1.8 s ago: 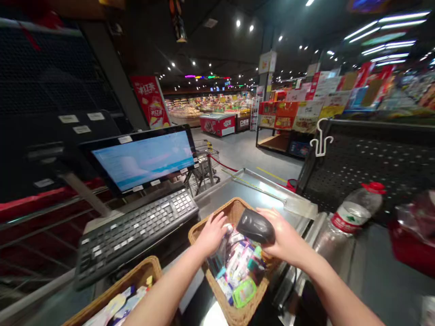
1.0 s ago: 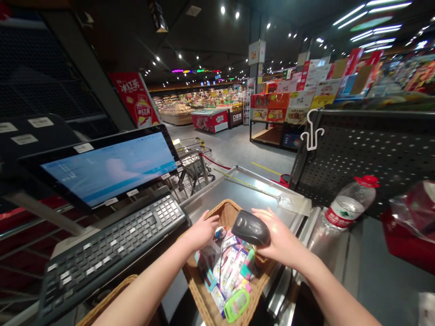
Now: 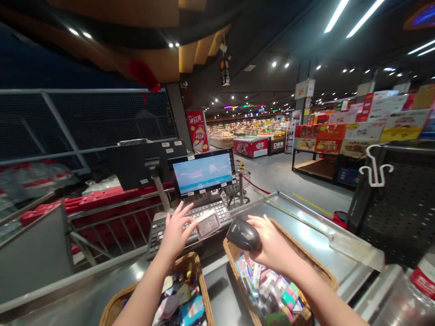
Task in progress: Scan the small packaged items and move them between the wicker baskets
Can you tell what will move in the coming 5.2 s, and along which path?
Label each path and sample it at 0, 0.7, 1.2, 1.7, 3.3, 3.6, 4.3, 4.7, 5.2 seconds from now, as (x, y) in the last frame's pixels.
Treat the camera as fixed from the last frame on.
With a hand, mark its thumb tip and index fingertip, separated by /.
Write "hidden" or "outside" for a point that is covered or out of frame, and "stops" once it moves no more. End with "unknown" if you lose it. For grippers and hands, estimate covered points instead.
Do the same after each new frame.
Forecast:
black barcode scanner: (243, 235) (220, 252) (213, 263) (199, 285) (294, 242) (294, 236) (292, 233) (289, 232) (273, 239)
clear lilac-edged plastic box: (208, 225) (186, 234) (180, 244) (167, 279) hidden hidden hidden (150, 305) (150, 305)
white and blue candy stick pack: hidden hidden hidden hidden hidden hidden hidden (253, 239) (243, 255)
left hand: (197, 222)/(197, 227) (171, 234)/(171, 241) (162, 245)/(162, 251) (146, 282)/(147, 293) unknown
right hand: (256, 252)/(241, 234) (235, 269)/(218, 252) (229, 280)/(211, 259) (215, 303)/(197, 286) (303, 258)/(289, 233) (299, 250)/(290, 230) (298, 248)/(288, 226) (293, 246)/(284, 227) (281, 254)/(269, 232)

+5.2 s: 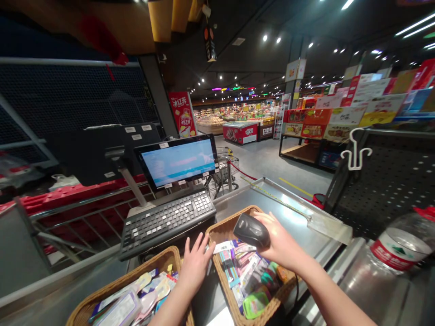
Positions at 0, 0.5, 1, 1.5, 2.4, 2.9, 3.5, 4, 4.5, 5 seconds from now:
black barcode scanner: (251, 232) (252, 233) (245, 234) (219, 238) (180, 272) (163, 293) outside (177, 317) (263, 250) (280, 231)
white and blue candy stick pack: (224, 246) (222, 249) (218, 243) (182, 222) (131, 250) (119, 267) outside hidden hidden hidden
left hand: (206, 256)/(216, 244) (211, 255)/(215, 248) (207, 246)/(210, 244) (166, 233)/(168, 228) (111, 268)/(116, 257) (92, 293)/(100, 279) outside outside (223, 270)/(225, 252) (247, 254)/(253, 246)
right hand: (259, 247)/(248, 225) (261, 249)/(249, 226) (256, 249)/(241, 229) (232, 255)/(214, 235) (194, 293)/(178, 277) (180, 311)/(159, 296) outside outside/(169, 303) (273, 269)/(256, 236) (287, 246)/(273, 221)

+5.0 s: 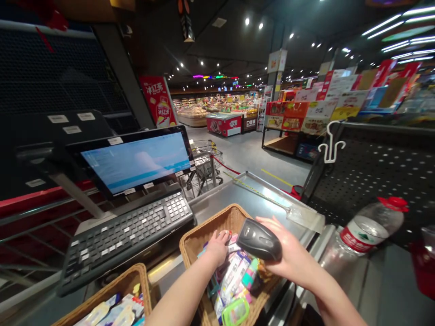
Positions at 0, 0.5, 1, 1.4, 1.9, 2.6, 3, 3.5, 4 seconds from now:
black barcode scanner: (259, 241) (259, 232) (263, 234) (252, 235) (203, 257) (167, 296) (147, 324) outside outside
white and blue candy stick pack: hidden hidden (239, 244) (217, 228) (165, 232) (120, 259) (97, 289) outside outside
left hand: (227, 259)/(234, 248) (228, 255)/(235, 245) (236, 249)/(241, 239) (207, 236)/(207, 236) (149, 247)/(149, 247) (95, 283)/(95, 282) (67, 320)/(67, 318) outside outside
right hand: (266, 259)/(252, 229) (263, 248)/(253, 221) (266, 250)/(256, 221) (254, 252)/(247, 223) (213, 275)/(196, 253) (183, 321)/(160, 307) outside outside outside

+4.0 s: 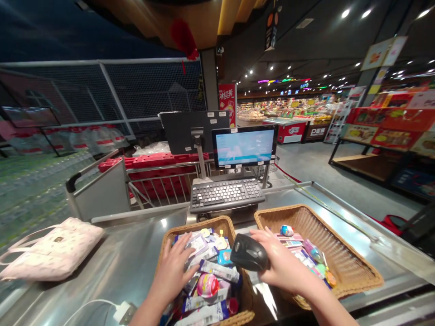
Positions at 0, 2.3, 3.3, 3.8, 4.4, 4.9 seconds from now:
black barcode scanner: (249, 254) (352, 228) (353, 225) (355, 227) (334, 223) (306, 231)
small round white and blue candy container: (287, 231) hidden hidden hidden (285, 203) (261, 202)
left hand: (195, 264)/(195, 255) (289, 232)/(293, 232) (284, 230)/(284, 229) (290, 229)/(288, 226) (284, 206)/(290, 197) (258, 206)/(265, 197)
right hand: (263, 269)/(246, 248) (359, 242)/(346, 216) (360, 241)/(346, 216) (361, 242)/(347, 221) (343, 239)/(328, 215) (317, 248)/(300, 230)

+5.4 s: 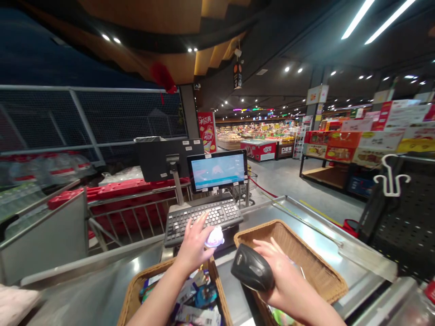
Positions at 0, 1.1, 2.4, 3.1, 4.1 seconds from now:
black barcode scanner: (252, 269) (274, 264) (325, 242) (285, 235) (241, 250)
white and blue candy stick pack: hidden hidden (274, 272) (251, 227) (218, 228)
left hand: (210, 245)/(215, 231) (230, 300)/(232, 275) (276, 269)/(279, 264) (240, 225)/(239, 232) (199, 235)/(199, 244)
right hand: (267, 289)/(246, 266) (286, 284)/(268, 260) (335, 257)/(320, 234) (296, 250)/(279, 229) (255, 265)/(238, 252)

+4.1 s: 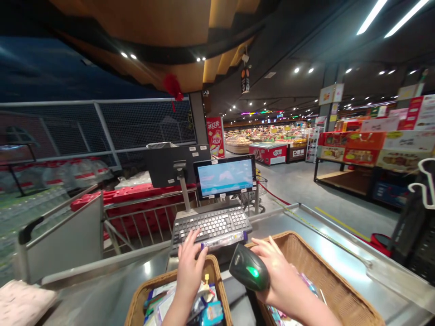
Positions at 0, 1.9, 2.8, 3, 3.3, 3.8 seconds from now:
black barcode scanner: (249, 268) (332, 264) (337, 260) (343, 262) (335, 261) (282, 262)
white and blue candy stick pack: (224, 240) (196, 282) stops
white and blue candy stick pack: hidden hidden hidden hidden (281, 238) (239, 227)
right hand: (266, 289)/(247, 271) (345, 286)/(326, 256) (347, 279)/(332, 249) (351, 281)/(337, 251) (343, 280)/(328, 251) (295, 283)/(274, 253)

